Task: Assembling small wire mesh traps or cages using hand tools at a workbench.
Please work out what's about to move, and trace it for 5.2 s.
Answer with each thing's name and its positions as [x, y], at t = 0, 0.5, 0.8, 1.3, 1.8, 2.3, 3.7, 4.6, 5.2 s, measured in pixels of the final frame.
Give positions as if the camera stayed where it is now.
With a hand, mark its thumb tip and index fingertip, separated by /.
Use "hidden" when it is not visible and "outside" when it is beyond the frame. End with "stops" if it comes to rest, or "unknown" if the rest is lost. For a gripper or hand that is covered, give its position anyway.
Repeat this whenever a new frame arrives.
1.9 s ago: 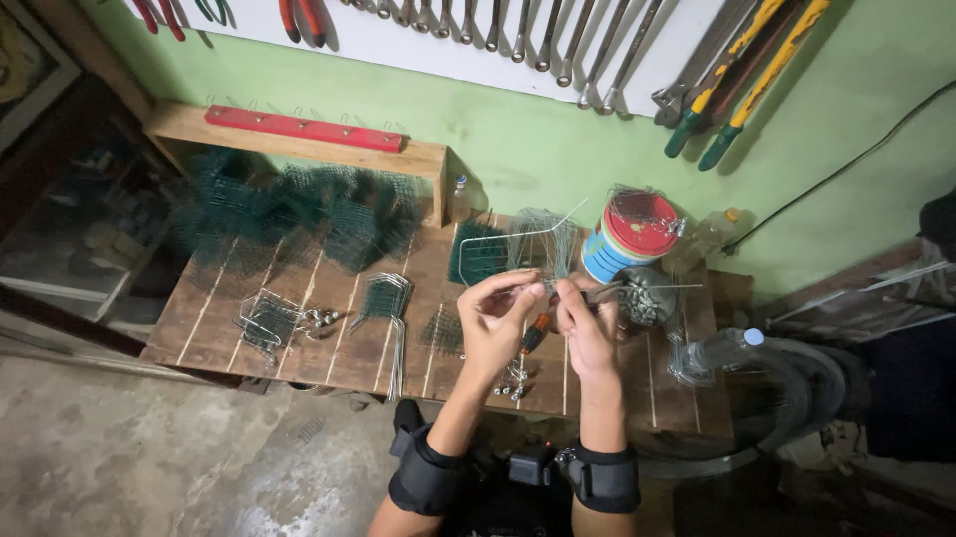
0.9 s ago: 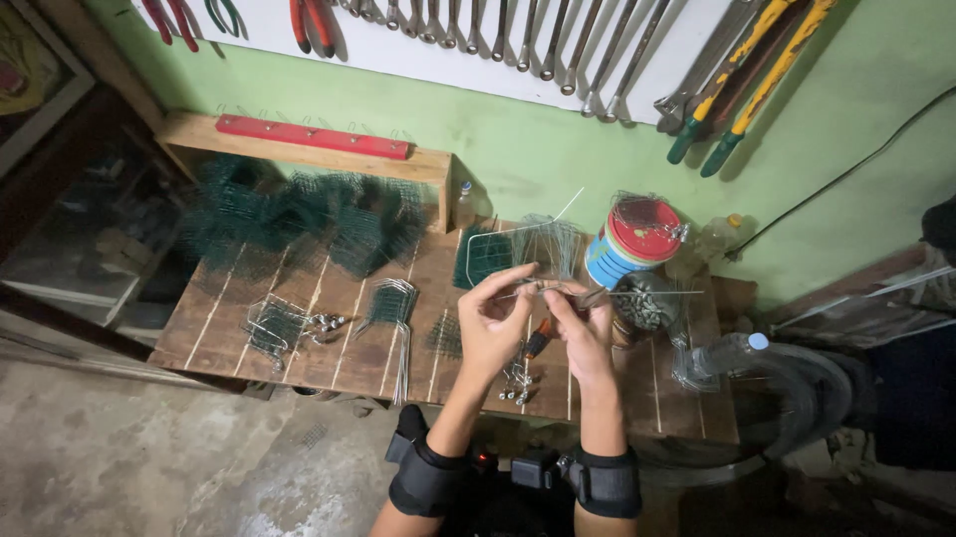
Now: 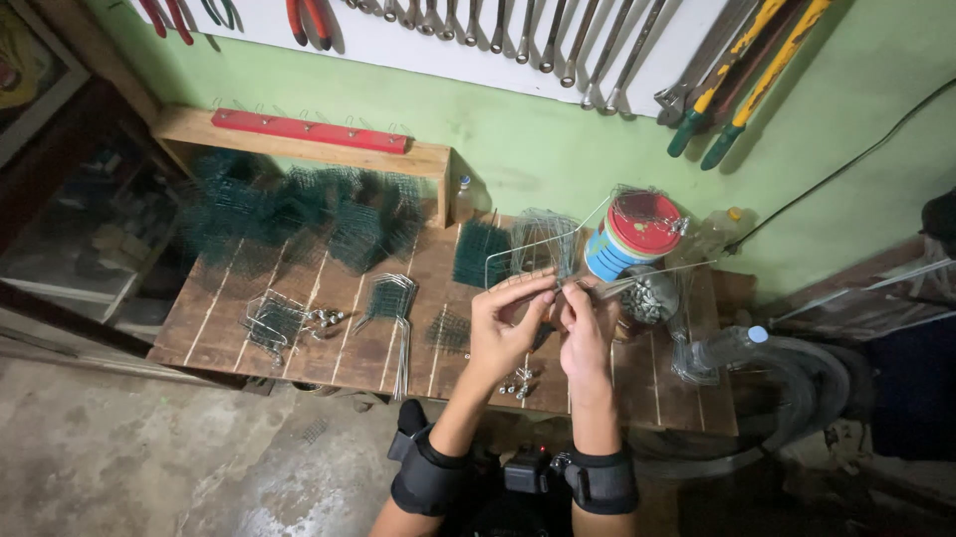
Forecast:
bent silver wire frame: [550, 265] [537, 259] [537, 258] [539, 264] [533, 263] [534, 263] [572, 265] [571, 265] [560, 264]
small red-handled pliers: [592, 300] [590, 295] [592, 294] [598, 297] [597, 297] [594, 296] [628, 296] stops
left hand: [549, 296]/[552, 278] [540, 288]/[534, 260] [541, 291]/[531, 253] [547, 295]/[532, 257] [541, 289]/[522, 256] [542, 288]/[525, 258] [518, 279]/[502, 242] [525, 285]/[504, 249] [516, 280]/[499, 250]
right hand: [570, 285]/[573, 292] [572, 281]/[562, 281] [571, 278]/[561, 279] [565, 287]/[566, 286] [561, 286]/[560, 289] [561, 289]/[558, 286] [599, 279]/[594, 280] [598, 285]/[591, 287] [593, 284]/[587, 285]

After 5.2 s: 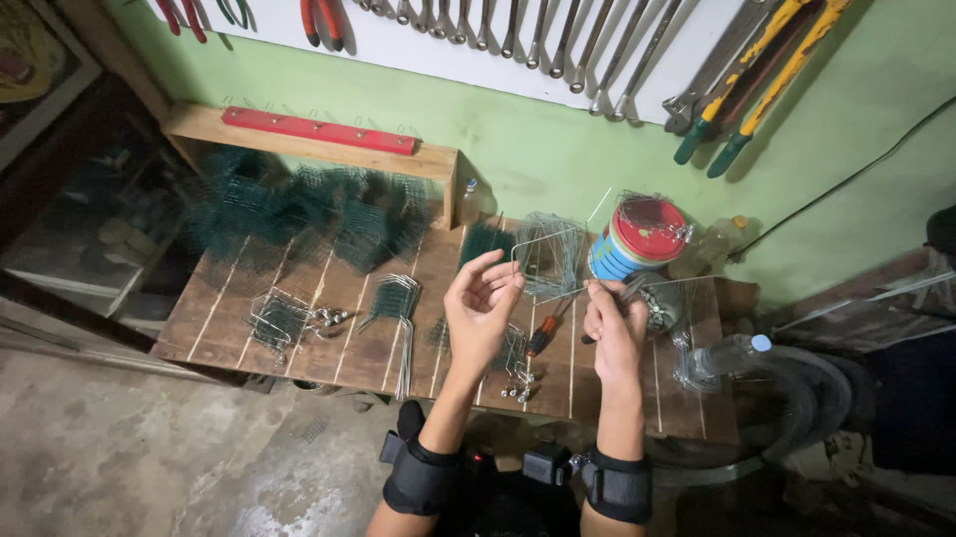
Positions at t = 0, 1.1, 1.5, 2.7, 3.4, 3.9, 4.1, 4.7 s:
bent silver wire frame: [562, 267] [563, 285] [560, 288] [435, 264] [446, 262] [436, 258] [436, 251] [437, 231]
small red-handled pliers: [623, 295] [646, 303] [647, 306] [585, 322] [596, 325] [576, 322] [567, 320] [567, 320]
orange and black screwdriver: [550, 324] [550, 324] [550, 324] [550, 324] [550, 324] [550, 324] [542, 320] [531, 295]
left hand: [518, 282]/[501, 252] [518, 280]/[515, 255] [522, 274]/[532, 257] [441, 264]/[439, 260] [442, 257]/[442, 258] [435, 254]/[440, 256] [433, 247]/[440, 245] [439, 235]/[449, 228]
right hand: [595, 287]/[589, 289] [609, 288]/[600, 290] [598, 292]/[589, 299] [593, 322]/[586, 333] [615, 340]/[610, 345] [553, 316]/[551, 318] [527, 322]/[532, 315] [502, 311]/[512, 292]

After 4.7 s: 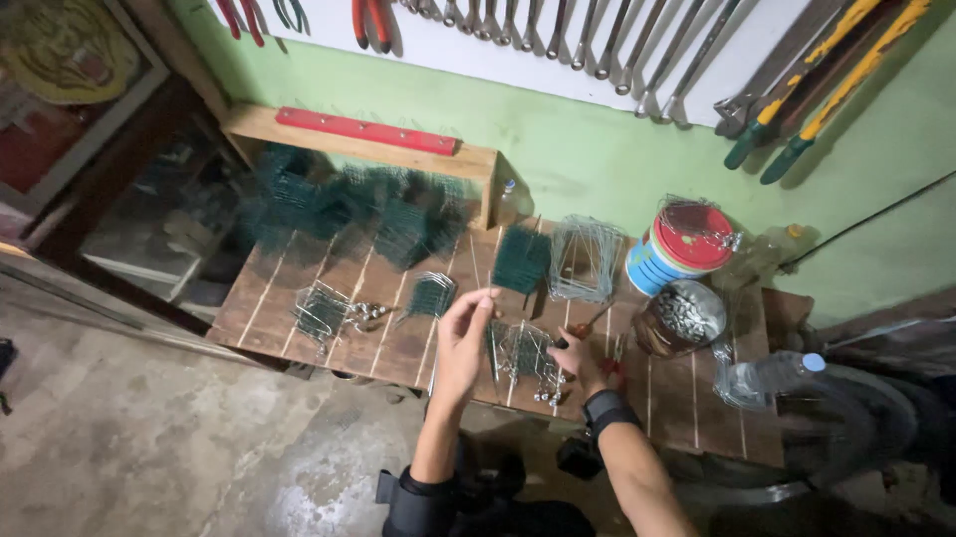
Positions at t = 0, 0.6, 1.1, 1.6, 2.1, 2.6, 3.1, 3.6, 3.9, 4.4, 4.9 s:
bent silver wire frame: [487, 298] [479, 301] [523, 285] [548, 267] [548, 281] [542, 282] [545, 282] [549, 281] [551, 283] [553, 284] [556, 297]
orange and black screwdriver: [580, 331] [614, 328] [702, 288] [688, 301] [683, 306] [671, 303] [669, 304] [678, 308] [681, 309] [670, 324] [670, 348]
left hand: [488, 303]/[499, 294] [495, 312]/[505, 302] [517, 290]/[527, 274] [552, 269]/[560, 251] [559, 296]/[565, 277] [542, 299]/[549, 280] [544, 299]/[551, 281] [549, 299]/[557, 280] [557, 300]/[564, 282] [558, 298]/[562, 288] [573, 311]/[581, 302]
right hand: [548, 348]/[559, 326] [599, 323]/[605, 318] [767, 299]/[751, 290] [769, 325]/[735, 303] [766, 330]/[731, 309] [753, 320]/[715, 301] [750, 320]/[716, 299] [761, 327]/[728, 305] [761, 331]/[733, 308] [713, 341]/[712, 324] [686, 368]/[694, 352]

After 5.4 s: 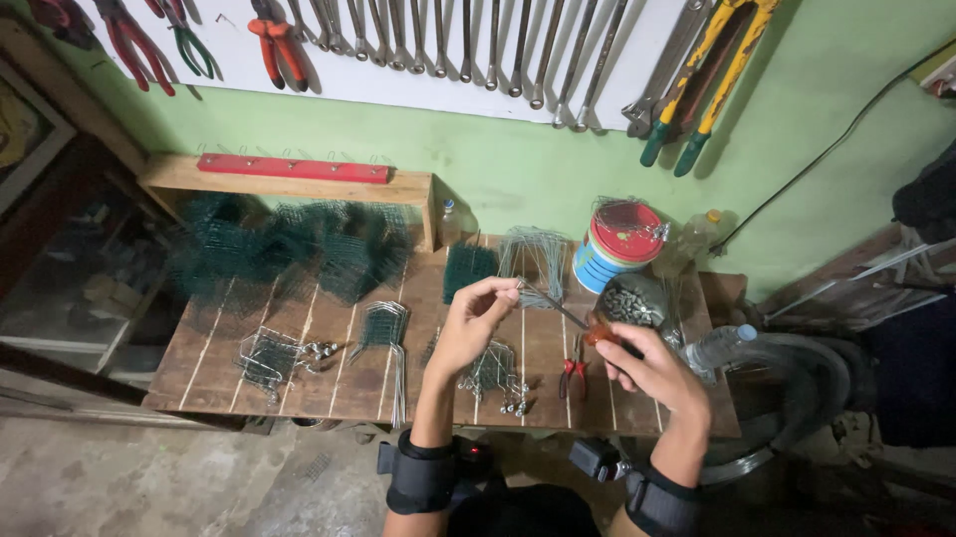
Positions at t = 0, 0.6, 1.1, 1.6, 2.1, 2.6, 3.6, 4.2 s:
right hand: [601, 345]/[592, 348] [591, 342]/[580, 331] [589, 344]/[575, 334] [591, 336]/[582, 347] [592, 332]/[583, 322] [584, 337]/[596, 313] [585, 347]/[566, 300] [585, 343]/[563, 304]

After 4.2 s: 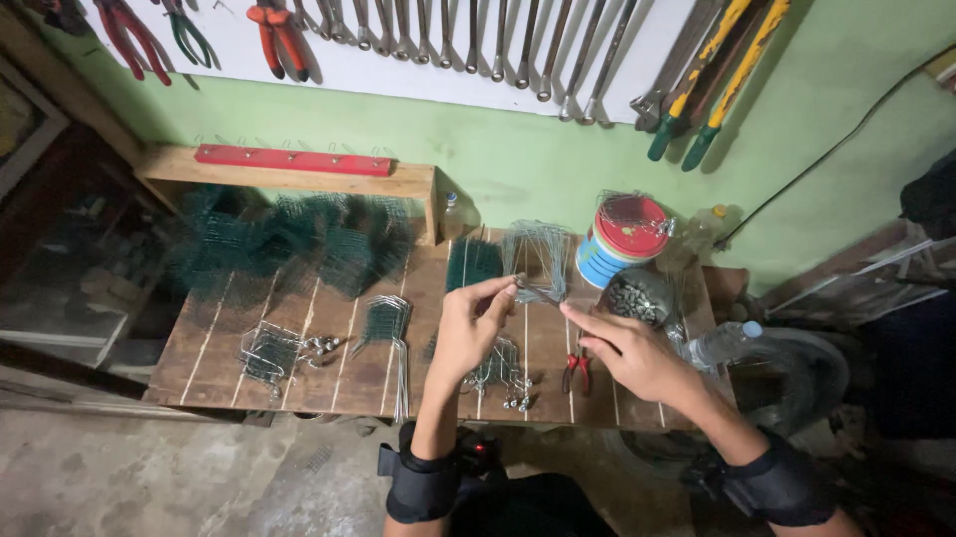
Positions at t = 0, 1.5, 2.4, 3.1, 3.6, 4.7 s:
orange and black screwdriver: [589, 319] [591, 308] [612, 312] [617, 312] [619, 304] [581, 292]
left hand: [510, 290]/[515, 277] [508, 287]/[521, 275] [531, 319]/[543, 304] [536, 327]/[547, 320] [534, 327]/[542, 316] [522, 308]/[523, 303]
right hand: [584, 342]/[562, 302] [603, 317]/[561, 297] [614, 338]/[623, 325] [621, 344]/[629, 334] [621, 324]/[644, 304] [581, 275]/[582, 269]

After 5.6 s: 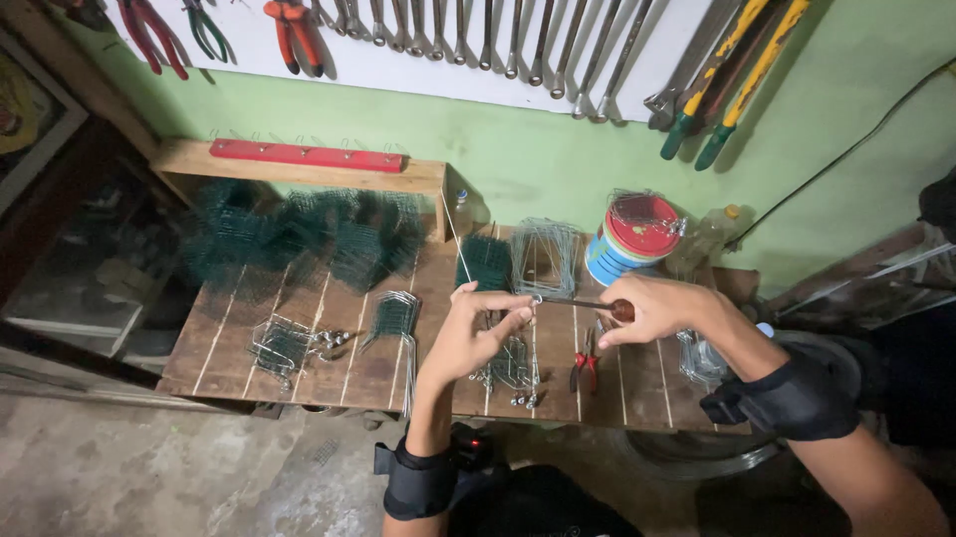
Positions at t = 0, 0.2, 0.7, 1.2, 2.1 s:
bent silver wire frame: [476, 286] [482, 289] [477, 289] [473, 289] [439, 300]
orange and black screwdriver: [606, 307] [604, 306] [603, 297] [593, 285] [586, 299]
left hand: [526, 316]/[532, 305] [531, 318]/[536, 310] [532, 318]/[533, 310] [532, 307]/[532, 301] [503, 301]/[508, 288]
right hand: [604, 349]/[624, 327] [593, 329]/[614, 315] [616, 296]/[618, 294] [600, 276]/[597, 258] [567, 295]/[590, 307]

